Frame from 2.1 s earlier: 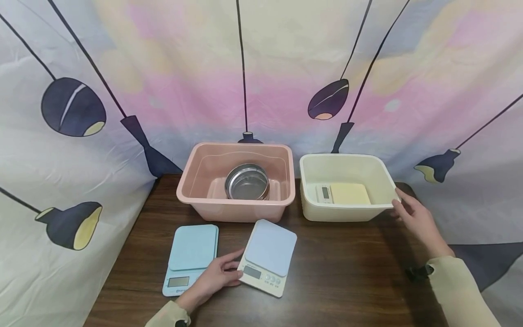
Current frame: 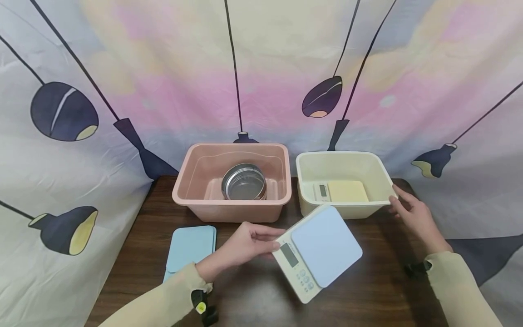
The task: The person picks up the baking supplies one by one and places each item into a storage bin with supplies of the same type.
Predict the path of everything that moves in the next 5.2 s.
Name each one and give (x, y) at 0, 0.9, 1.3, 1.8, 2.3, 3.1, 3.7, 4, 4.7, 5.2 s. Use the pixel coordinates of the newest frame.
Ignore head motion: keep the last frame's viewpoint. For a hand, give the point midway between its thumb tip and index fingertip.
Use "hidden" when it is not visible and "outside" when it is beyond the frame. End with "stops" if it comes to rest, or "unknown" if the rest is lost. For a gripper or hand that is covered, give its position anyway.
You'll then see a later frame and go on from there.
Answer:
white kitchen scale with pale lavender platform: (317, 253) (330, 204) (336, 184) (341, 171) (345, 173) (349, 185) (352, 187) (342, 190) stops
left hand: (277, 240) (293, 188) (302, 166) (313, 154) (323, 158) (328, 173) (325, 176) (324, 170) (331, 173) (329, 178)

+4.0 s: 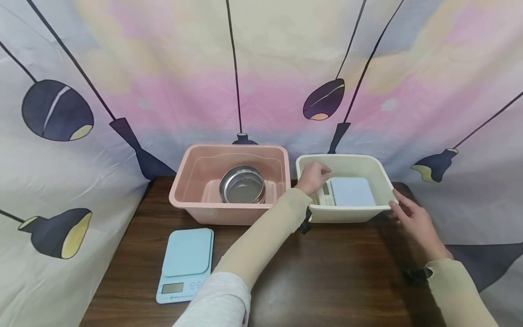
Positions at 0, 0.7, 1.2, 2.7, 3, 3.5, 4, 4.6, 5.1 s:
left hand: (325, 173) (332, 177) (330, 182) (241, 232) (222, 244) (198, 244) (172, 238) (165, 251) (164, 263)

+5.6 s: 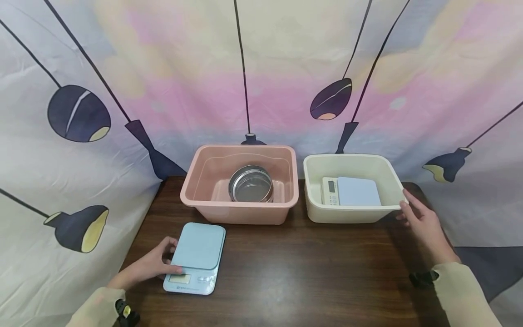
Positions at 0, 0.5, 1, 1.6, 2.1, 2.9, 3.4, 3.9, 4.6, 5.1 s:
light blue kitchen scale: (195, 258) (195, 261) (199, 262) (205, 263) (214, 264) (245, 266) (270, 259) (291, 244) (327, 200) (344, 187)
left hand: (173, 259) (170, 259) (170, 264) (174, 262) (182, 257) (210, 255) (232, 247) (251, 231) (289, 186) (309, 171)

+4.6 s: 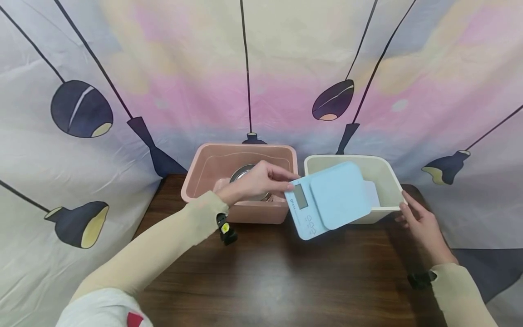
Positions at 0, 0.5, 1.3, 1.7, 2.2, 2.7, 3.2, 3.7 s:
light blue kitchen scale: (328, 200) (346, 187) (360, 170) (358, 185) (361, 189) stops
left hand: (290, 185) (310, 171) (329, 156) (331, 169) (333, 173) (330, 173) (330, 175) (333, 176)

